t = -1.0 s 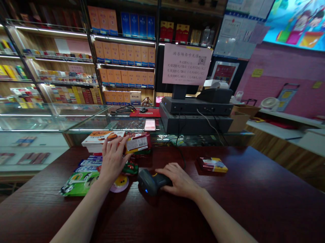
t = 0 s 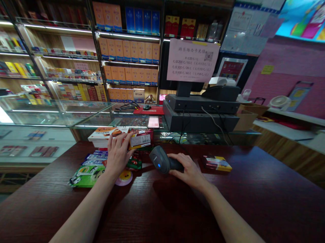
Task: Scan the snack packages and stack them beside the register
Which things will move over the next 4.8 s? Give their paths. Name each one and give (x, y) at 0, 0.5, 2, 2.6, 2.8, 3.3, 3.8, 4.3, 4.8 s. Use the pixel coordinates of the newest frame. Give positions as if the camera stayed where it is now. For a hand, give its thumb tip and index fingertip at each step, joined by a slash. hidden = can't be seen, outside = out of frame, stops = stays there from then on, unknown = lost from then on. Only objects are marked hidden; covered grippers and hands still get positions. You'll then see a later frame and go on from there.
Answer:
black barcode scanner: (164, 161) (161, 168) (159, 177) stops
yellow and maroon chocolate box: (139, 140) (139, 140) (151, 147) (162, 155) (162, 155) (163, 152) (163, 149) (160, 152) (165, 151)
left hand: (133, 147)/(132, 133) (133, 148)/(132, 133) (143, 153)/(146, 137) (150, 157)/(157, 144) (149, 156)/(157, 145) (151, 155)/(156, 141) (151, 153)/(146, 137) (148, 157)/(151, 138) (155, 158)/(157, 142)
right hand: (170, 171)/(167, 157) (167, 177)/(163, 159) (177, 153)/(171, 150) (178, 150)/(175, 156) (177, 151)/(173, 154) (178, 150)/(178, 148) (174, 163)/(179, 146) (175, 163)/(174, 146) (180, 162)/(178, 144)

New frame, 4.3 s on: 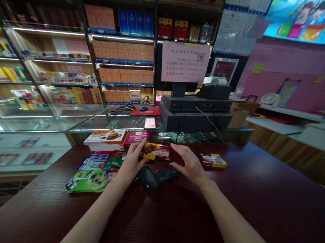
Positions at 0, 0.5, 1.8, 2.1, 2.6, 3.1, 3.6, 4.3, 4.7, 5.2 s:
yellow and maroon chocolate box: (157, 152) (163, 152) (212, 157) (212, 157) (212, 158) (213, 159) stops
left hand: (145, 158)/(147, 139) (152, 159)/(153, 142) (206, 165)/(199, 149) (207, 165)/(200, 150) (206, 168)/(200, 152) (208, 172)/(200, 151) (206, 173)/(201, 154) (172, 158)/(173, 150) (152, 152)/(155, 145) (133, 144)/(135, 139)
right hand: (172, 163)/(170, 145) (177, 161)/(174, 143) (226, 166)/(218, 149) (226, 166)/(217, 150) (227, 167)/(217, 152) (230, 168)/(217, 152) (227, 155)/(219, 146) (194, 154)/(189, 147) (179, 152)/(174, 145) (162, 150)/(156, 144)

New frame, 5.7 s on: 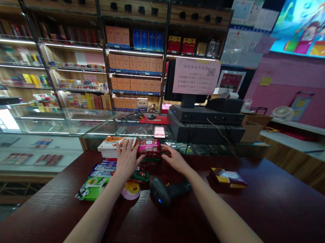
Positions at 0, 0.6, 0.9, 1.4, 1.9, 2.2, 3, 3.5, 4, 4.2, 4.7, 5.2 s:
pink hazelnut chocolate pack: (148, 146) (149, 146) (151, 148) (155, 150) (164, 153) (170, 155) (170, 162) (174, 158) (171, 161) (170, 162) (167, 163) (154, 156)
left hand: (143, 154)/(140, 144) (142, 156)/(139, 145) (142, 155)/(141, 148) (145, 158)/(148, 150) (153, 161)/(157, 153) (157, 165)/(163, 157) (157, 165)/(161, 160) (162, 164)/(159, 149) (164, 169)/(165, 149) (161, 167)/(163, 147) (157, 168)/(161, 148) (148, 163)/(150, 145)
right hand: (162, 156)/(159, 145) (159, 155)/(157, 145) (162, 156)/(160, 148) (166, 162)/(166, 151) (176, 168)/(175, 156) (182, 170)/(181, 158) (186, 167)/(183, 164) (188, 161)/(187, 164) (186, 158)/(187, 167) (184, 160)/(187, 168) (183, 160)/(183, 166) (181, 168)/(179, 163)

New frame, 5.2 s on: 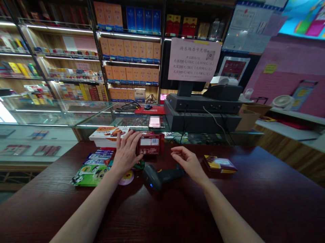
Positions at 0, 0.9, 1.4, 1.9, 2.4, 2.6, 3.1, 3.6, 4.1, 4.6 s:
black barcode scanner: (160, 177) (159, 172) (165, 158) (164, 159) (158, 178) stops
pink hazelnut chocolate pack: (148, 144) (141, 142) (140, 141) (141, 141) (141, 141) (141, 141) (142, 141) (151, 144) (157, 149) (157, 149)
left hand: (141, 151)/(142, 133) (134, 149)/(133, 132) (133, 149)/(133, 132) (133, 149)/(134, 132) (134, 149)/(134, 131) (134, 149)/(134, 132) (136, 148)/(135, 132) (142, 150)/(144, 134) (146, 153)/(151, 136) (146, 155)/(149, 135)
right hand: (173, 155)/(171, 151) (166, 182)/(160, 166) (169, 169)/(167, 155) (169, 171)/(166, 156) (167, 189)/(161, 171) (167, 189)/(160, 174) (166, 178)/(162, 166) (172, 152)/(170, 147) (171, 152)/(168, 152) (170, 152)/(167, 155)

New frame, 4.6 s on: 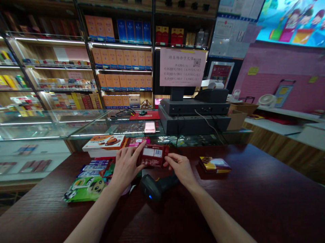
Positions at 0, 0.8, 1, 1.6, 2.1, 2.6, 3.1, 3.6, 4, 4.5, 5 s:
pink hazelnut chocolate pack: (152, 155) (154, 152) (154, 155) (155, 153) (155, 153) (154, 152) (160, 151) (191, 142) (205, 142) (208, 147) (207, 151)
left hand: (142, 162)/(144, 141) (138, 155)/(139, 143) (137, 155)/(140, 150) (138, 158)/(143, 158) (139, 159)/(143, 158) (139, 157)/(142, 158) (147, 156)/(148, 158) (179, 144)/(180, 145) (196, 142)/(196, 143) (201, 147)/(200, 148) (199, 149)/(199, 151)
right hand: (165, 157)/(163, 160) (168, 155)/(166, 158) (169, 156)/(165, 154) (170, 163)/(168, 148) (168, 165)/(167, 146) (170, 163)/(167, 146) (176, 161)/(171, 145) (206, 152)/(200, 138) (218, 151)/(212, 138) (221, 154)/(212, 143) (220, 157)/(212, 147)

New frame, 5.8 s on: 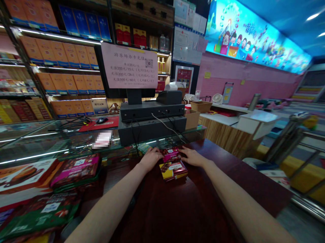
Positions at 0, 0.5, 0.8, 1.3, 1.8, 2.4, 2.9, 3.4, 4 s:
left hand: (159, 159)/(164, 159) (161, 159)/(167, 158) (160, 159)/(166, 157) (151, 160)/(157, 158) (131, 165)/(138, 163) (97, 171)/(106, 167) (74, 176)/(80, 171) (65, 181)/(71, 171) (64, 185)/(72, 171)
right hand: (181, 159)/(178, 150) (184, 158)/(180, 149) (186, 159)/(181, 149) (184, 154)/(174, 147) (166, 157)/(155, 151) (138, 167)/(127, 160) (114, 176)/(104, 167) (94, 179)/(88, 166) (93, 177)/(89, 165)

